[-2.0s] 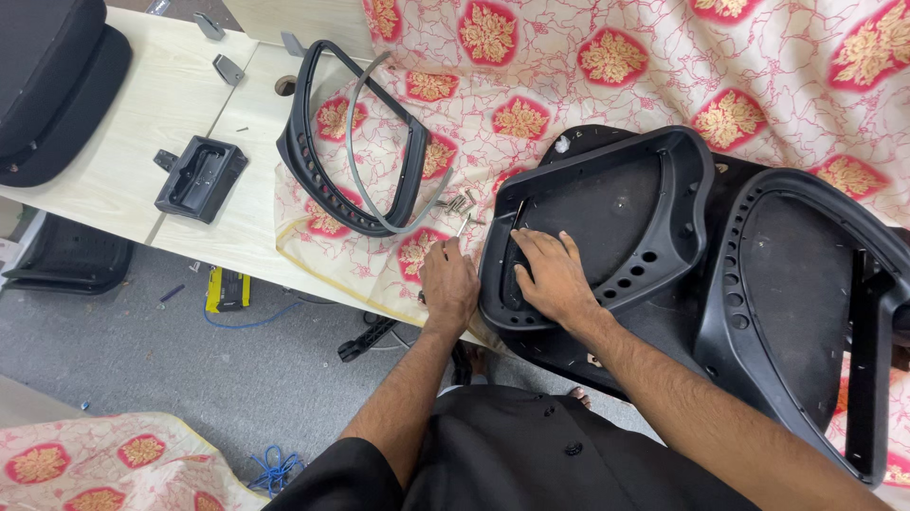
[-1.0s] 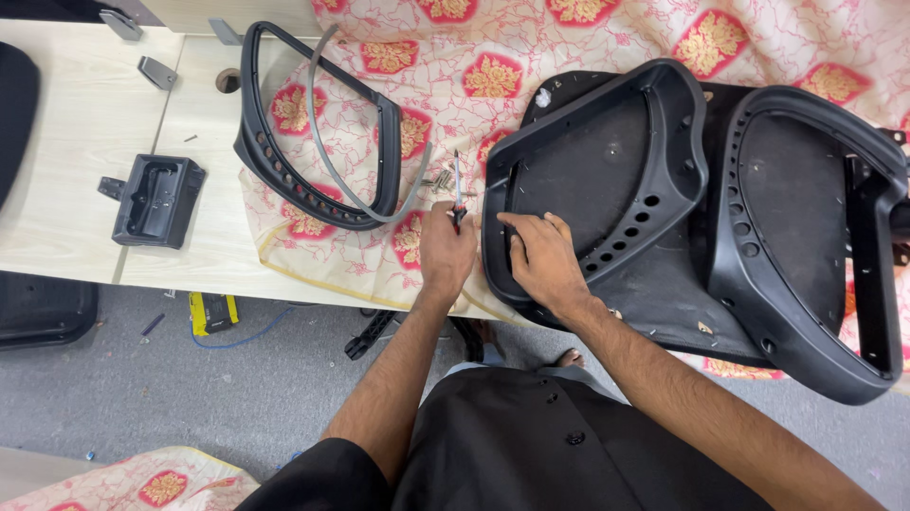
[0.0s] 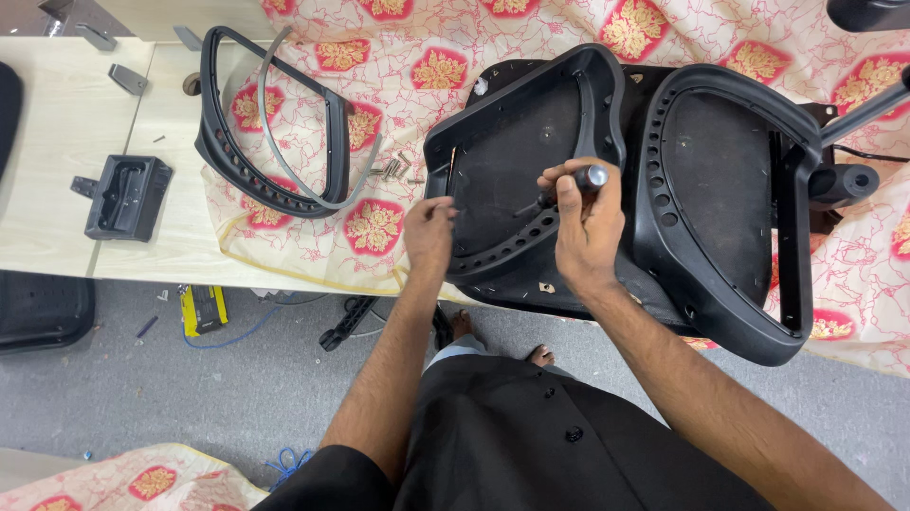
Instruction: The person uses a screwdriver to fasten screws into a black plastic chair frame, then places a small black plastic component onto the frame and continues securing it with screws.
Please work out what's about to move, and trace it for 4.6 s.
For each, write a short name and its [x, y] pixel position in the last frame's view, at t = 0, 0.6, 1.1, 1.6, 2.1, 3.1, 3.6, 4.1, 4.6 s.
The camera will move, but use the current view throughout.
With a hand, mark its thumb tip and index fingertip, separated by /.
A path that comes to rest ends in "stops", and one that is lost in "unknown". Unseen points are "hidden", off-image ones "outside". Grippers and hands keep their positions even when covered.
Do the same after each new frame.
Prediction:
red and black screwdriver: [566, 189] [592, 173] [614, 193] [666, 183] [690, 181] [663, 133] [587, 143] [566, 167] [559, 168]
black plastic armrest half-frame with holes: [532, 156] [538, 152] [547, 149] [543, 138] [562, 135] stops
thick black plastic armrest loop: [725, 207] [725, 207] [725, 207] [737, 175] [746, 178] [727, 128] stops
left hand: [443, 203]/[449, 200] [449, 193]/[431, 212] [455, 188]/[447, 210] [462, 192]/[455, 213] [504, 205]/[487, 229] [527, 233]/[520, 272] [527, 234]/[493, 206] [529, 234]/[523, 213] [530, 230]/[525, 214]
right hand: [565, 180]/[566, 168] [572, 163]/[581, 167] [596, 187]/[604, 192] [637, 199]/[702, 170] [641, 210]/[699, 183] [636, 124]/[655, 124] [558, 151]/[574, 122] [558, 177]/[578, 127] [555, 180]/[574, 127]

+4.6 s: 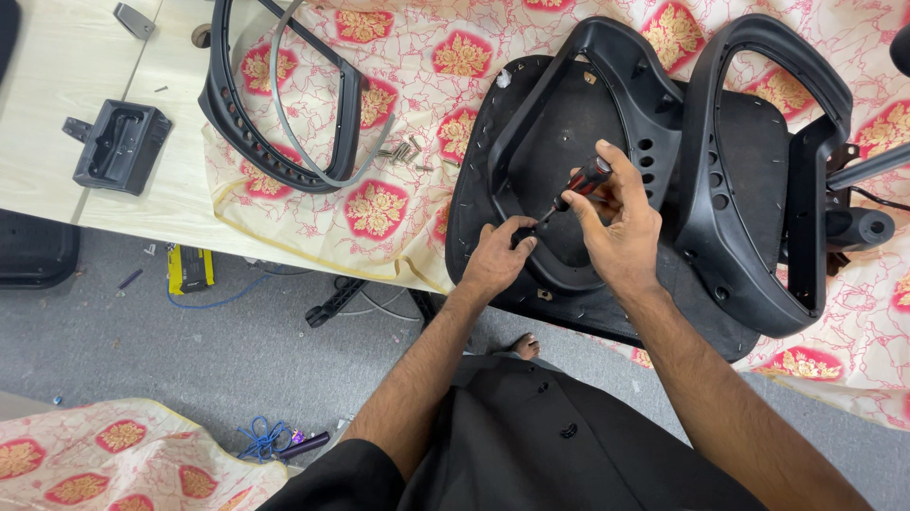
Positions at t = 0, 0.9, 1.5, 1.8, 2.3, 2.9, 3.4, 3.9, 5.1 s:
red and black screwdriver: [577, 186] [569, 177] [554, 174] [560, 175] [564, 173] [563, 170] [566, 170] [567, 164] [571, 163]
left hand: [535, 242]/[532, 224] [535, 244]/[532, 227] [534, 241]/[532, 225] [535, 241]/[534, 220] [536, 240]/[537, 217] [525, 206]/[525, 174] [567, 186]/[567, 155] [568, 190]/[570, 146] [571, 186]/[573, 137]
right hand: [571, 197]/[600, 147] [552, 185]/[575, 139] [551, 181]/[558, 138] [554, 179]/[569, 139] [558, 174]/[574, 138] [566, 169]/[577, 130] [552, 178]/[572, 142] [568, 175]/[578, 135] [577, 172]/[582, 132]

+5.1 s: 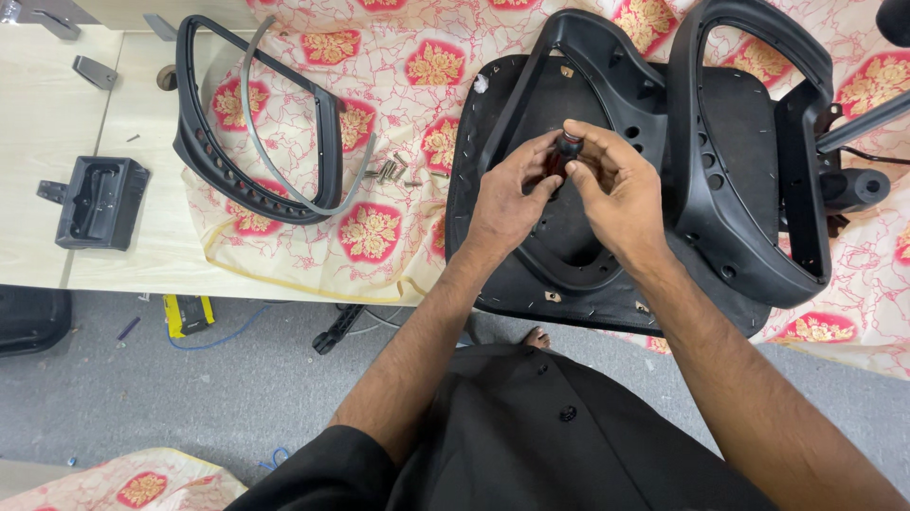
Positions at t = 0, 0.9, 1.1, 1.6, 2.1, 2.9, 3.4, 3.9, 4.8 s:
left hand: [563, 182]/[558, 132] [563, 180]/[551, 152] [562, 178]/[543, 141] [563, 182]/[546, 154] [560, 184]/[553, 154] [563, 186]/[554, 151] [558, 190]/[554, 144] [559, 193]/[553, 157] [558, 193]/[547, 164]
right hand: [568, 168]/[567, 127] [541, 176]/[566, 137] [551, 175]/[558, 134] [541, 177]/[557, 138] [549, 176]/[563, 141] [560, 178]/[564, 141] [551, 182]/[555, 148] [551, 183]/[561, 154] [544, 185]/[564, 151]

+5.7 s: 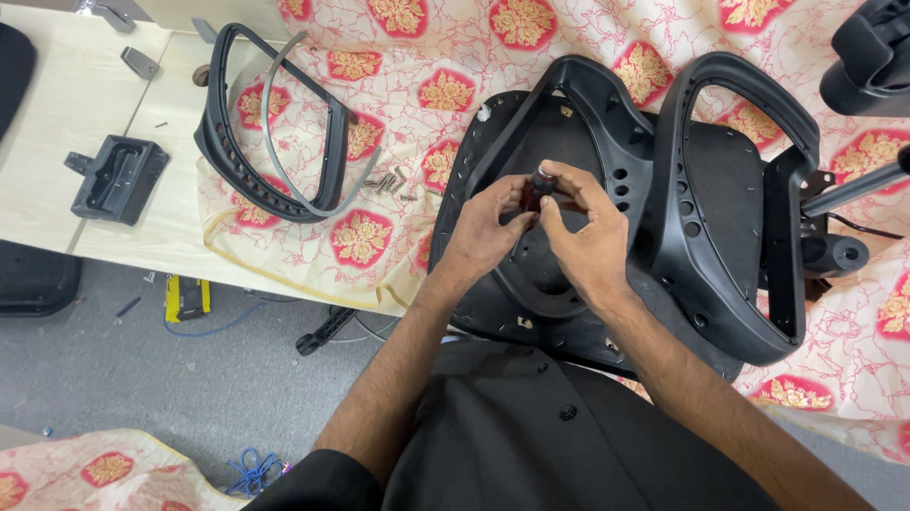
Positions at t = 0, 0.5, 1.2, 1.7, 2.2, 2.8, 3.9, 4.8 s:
red and black screwdriver: [536, 193] [533, 192] [533, 199] [526, 189] [515, 191] [522, 192] [533, 194] [542, 195]
left hand: [538, 216]/[538, 183] [532, 216]/[533, 178] [532, 223]/[541, 173] [528, 216]/[529, 182] [525, 213]/[519, 181] [528, 216]/[517, 183] [539, 211]/[542, 168] [540, 217]/[545, 194]
right hand: [543, 202]/[546, 164] [537, 201]/[547, 164] [535, 213]/[544, 174] [526, 205]/[531, 171] [521, 204]/[521, 166] [529, 203]/[525, 170] [536, 204]/[538, 174] [531, 200]/[544, 171]

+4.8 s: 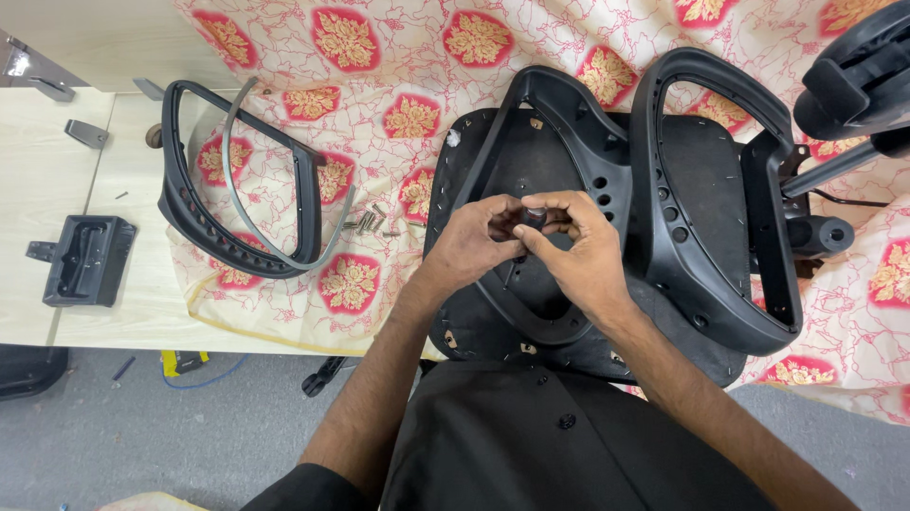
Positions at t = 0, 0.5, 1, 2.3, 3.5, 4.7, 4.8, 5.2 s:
red and black screwdriver: [529, 221] [525, 214] [514, 216] [521, 222] [505, 217] [523, 222] [521, 221] [513, 220]
left hand: [530, 242]/[531, 217] [525, 241]/[525, 202] [519, 234]/[519, 200] [524, 238]/[522, 205] [518, 236]/[511, 199] [526, 240]/[523, 206] [524, 241]/[520, 208] [515, 238]/[503, 211]
right hand: [519, 231]/[527, 199] [523, 225]/[524, 190] [515, 229]/[509, 192] [514, 241]/[517, 201] [498, 230]/[503, 197] [518, 232]/[518, 201] [518, 232]/[515, 201] [503, 234]/[511, 198]

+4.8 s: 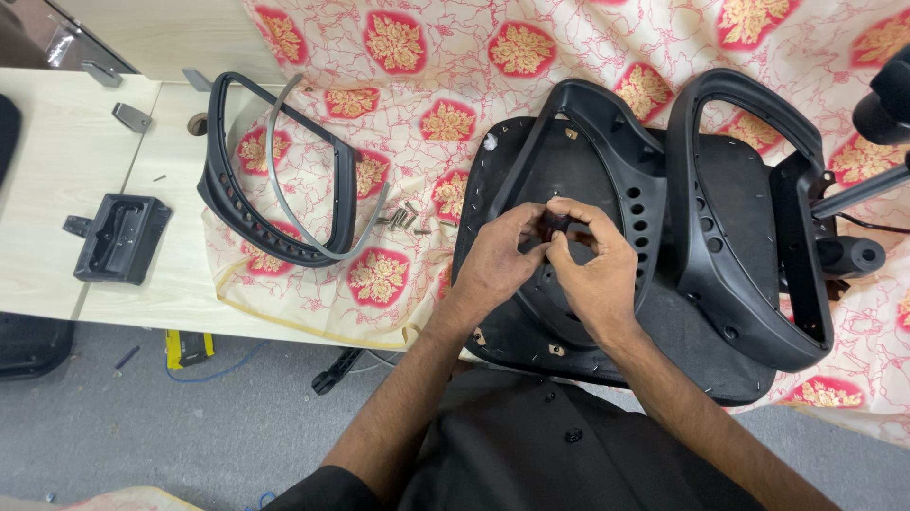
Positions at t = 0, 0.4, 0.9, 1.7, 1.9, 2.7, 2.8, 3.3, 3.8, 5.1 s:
red and black screwdriver: [555, 226] [546, 224] [544, 230] [540, 232] [535, 229] [548, 231] [549, 230] [553, 229] stops
left hand: [555, 245]/[553, 213] [546, 242]/[536, 215] [554, 249]/[545, 223] [545, 241]/[540, 218] [553, 244]/[533, 212] [557, 246]/[547, 224] [558, 244]/[545, 225] [555, 243]/[541, 227] [556, 238]/[551, 213] [565, 247]/[561, 218]
right hand: [552, 236]/[552, 205] [537, 236]/[548, 202] [538, 247]/[552, 208] [534, 245]/[543, 216] [536, 245]/[538, 214] [540, 242]/[549, 198] [539, 241]/[546, 206] [542, 240]/[550, 209] [544, 240]/[549, 206] [549, 244]/[564, 207]

